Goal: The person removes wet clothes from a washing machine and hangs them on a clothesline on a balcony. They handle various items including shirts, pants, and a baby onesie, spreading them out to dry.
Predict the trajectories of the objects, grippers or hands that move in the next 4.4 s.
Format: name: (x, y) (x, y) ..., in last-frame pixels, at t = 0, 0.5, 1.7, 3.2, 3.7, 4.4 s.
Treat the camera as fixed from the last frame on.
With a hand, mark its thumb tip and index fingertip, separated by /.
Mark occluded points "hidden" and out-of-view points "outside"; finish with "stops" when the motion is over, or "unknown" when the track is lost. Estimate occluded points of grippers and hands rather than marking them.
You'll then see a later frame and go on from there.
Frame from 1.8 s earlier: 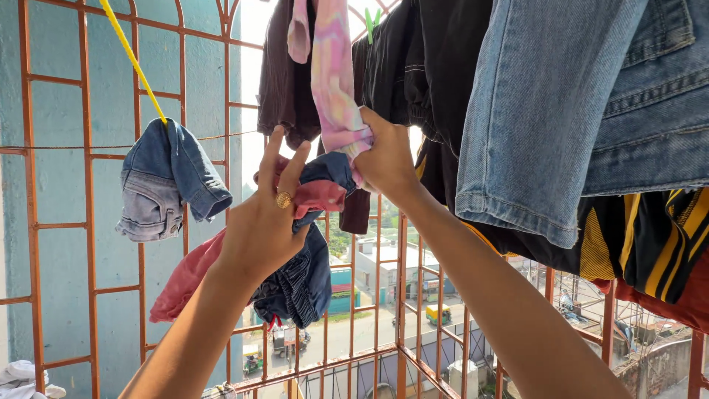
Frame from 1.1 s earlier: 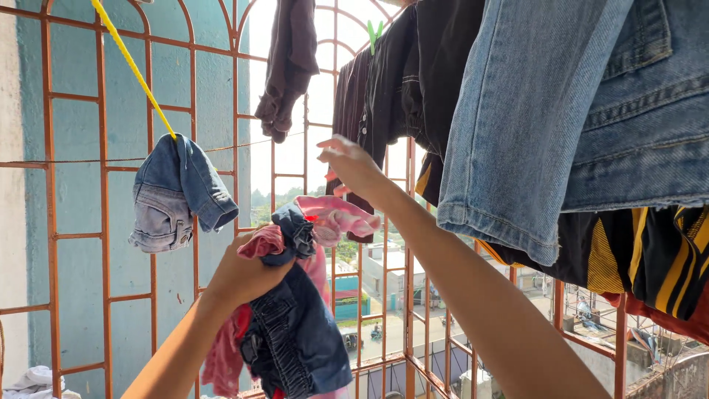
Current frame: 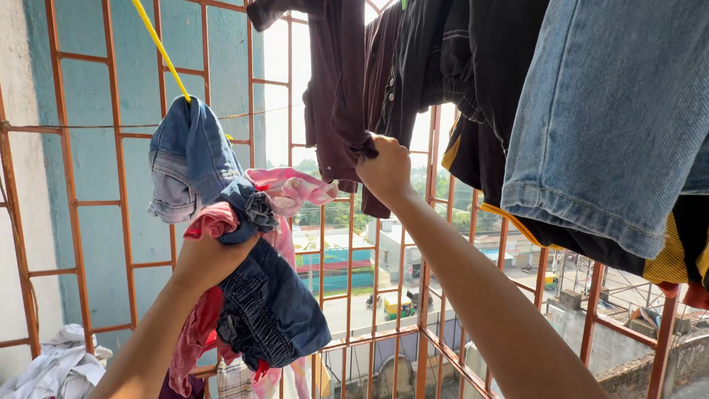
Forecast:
bunch of blue denim and coral clothes: (249, 288) outside hidden hidden hidden hidden
pink tie-dye leggings: (284, 222) (272, 341) hidden hidden hidden hidden
dark brown garment: (336, 94) outside hidden hidden hidden hidden
left hand: (259, 231)/(251, 220) (242, 352)/(237, 320) unknown
right hand: (363, 151)/(362, 143) (355, 344)/(347, 312) unknown

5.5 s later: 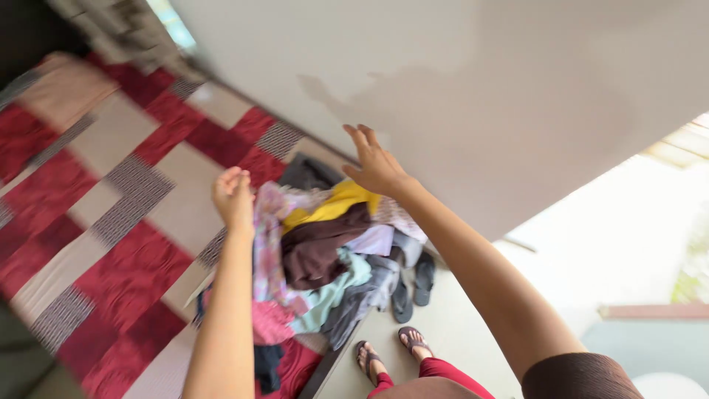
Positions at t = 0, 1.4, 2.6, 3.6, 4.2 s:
white baby shirt with butterfly print: hidden hidden (506, 107) (506, 107) (492, 105)
left hand: (244, 175)/(237, 172) outside outside outside (512, 100)/(506, 101)
right hand: (346, 170)/(347, 126) outside outside outside (510, 99)/(498, 103)

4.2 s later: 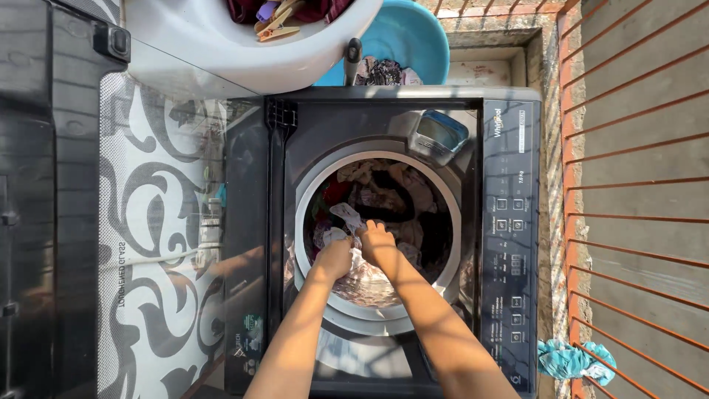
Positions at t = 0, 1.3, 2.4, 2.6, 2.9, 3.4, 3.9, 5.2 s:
white baby shirt with butterfly print: (346, 225) (377, 181) (685, 223) (685, 243) (472, 361) outside outside outside
left hand: (349, 251)/(352, 242) (347, 192)/(352, 173) (427, 204)/(437, 168) (461, 209)/(464, 203) (614, 211)/(635, 172) outside unknown
right hand: (367, 244)/(357, 231) (388, 201)/(388, 172) unknown

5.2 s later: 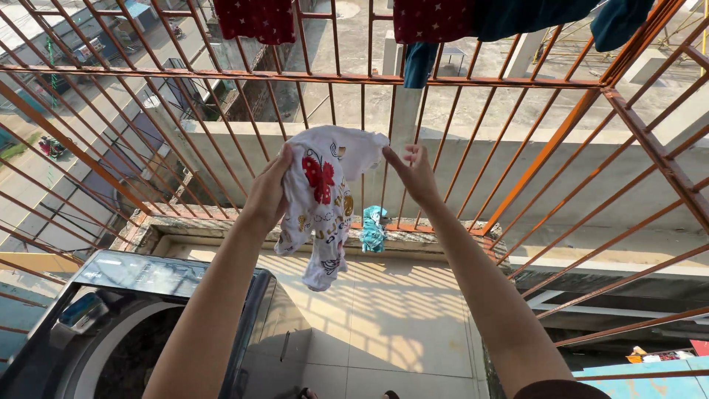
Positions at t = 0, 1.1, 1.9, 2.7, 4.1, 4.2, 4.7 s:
white baby shirt with butterfly print: (321, 199) (377, 206) (350, 190) (337, 185) (344, 148) (343, 60) (341, 248)
left hand: (285, 144)/(312, 149) (332, 167)/(328, 161) (291, 156)/(288, 147) (271, 155)/(267, 160) (246, 98)/(259, 77) (206, 58)/(211, 21) (252, 202)/(263, 200)
right hand: (386, 152)/(409, 145) (418, 171)/(427, 164) (435, 142)/(429, 143) (421, 156)/(418, 152) (463, 102)/(458, 101) (512, 39)/(508, 16) (430, 195)/(429, 200)

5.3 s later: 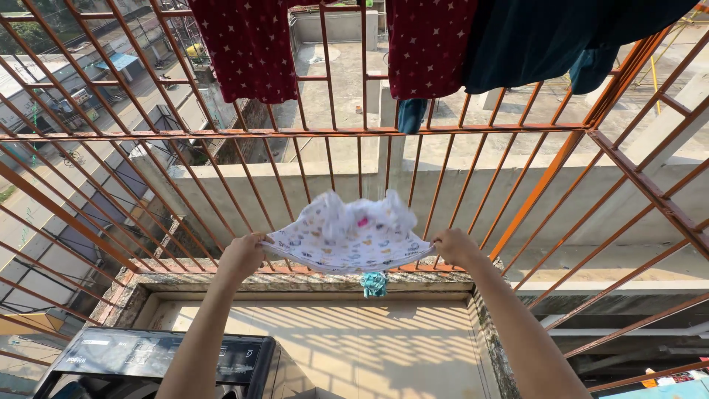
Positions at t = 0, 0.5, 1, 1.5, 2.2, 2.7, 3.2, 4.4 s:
white baby shirt with butterfly print: (349, 236) (341, 270) (333, 154) (361, 18) outside outside outside outside
left hand: (258, 249)/(270, 242) (246, 220)/(241, 214) (175, 75)/(180, 72) (301, 29)/(268, 5) outside outside outside unknown
right hand: (439, 244)/(430, 245) (443, 217)/(438, 211) (495, 66)/(495, 68) outside outside unknown

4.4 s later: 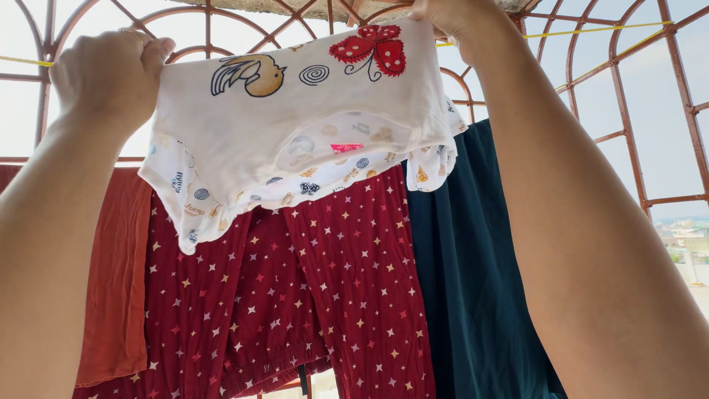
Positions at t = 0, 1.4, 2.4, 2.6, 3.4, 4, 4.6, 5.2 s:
white baby shirt with butterfly print: (299, 122) (321, 110) (465, 96) (502, 89) (557, 82) (588, 89) (609, 85) (598, 78)
left hand: (169, 43)/(152, 57) (199, 86)/(152, 52) (384, 108)/(373, 55) (434, 99)/(426, 51) (499, 91)/(494, 53) (509, 99)/(520, 45) (422, 62)/(390, 53) (345, 109)/(331, 53)
right hand: (410, 18)/(418, 16) (436, 67)/(435, 53) (539, 71)/(538, 35) (561, 73)/(568, 41) (629, 77)/(634, 40) (584, 85)/(595, 46) (527, 87)/(544, 44) (449, 115)/(455, 57)

